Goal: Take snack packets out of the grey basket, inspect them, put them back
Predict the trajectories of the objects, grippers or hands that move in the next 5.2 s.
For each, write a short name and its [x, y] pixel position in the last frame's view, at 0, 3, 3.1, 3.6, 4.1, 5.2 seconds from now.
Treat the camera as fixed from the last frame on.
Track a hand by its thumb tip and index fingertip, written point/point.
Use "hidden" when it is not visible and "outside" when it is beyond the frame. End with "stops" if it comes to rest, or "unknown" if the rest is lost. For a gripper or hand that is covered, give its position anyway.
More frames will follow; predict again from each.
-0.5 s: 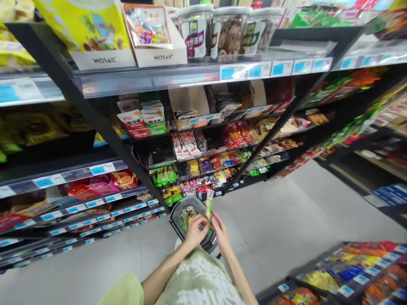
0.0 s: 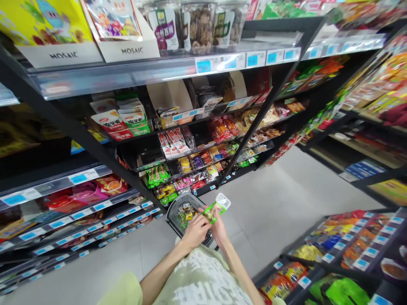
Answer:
green and white snack packet: [216, 208] hidden [190, 218] stops
right hand: [216, 208]/[204, 207] [214, 234]/[222, 235] [214, 235]/[221, 236] [214, 235]/[219, 233] [214, 235]/[219, 234] [221, 230]/[222, 232]

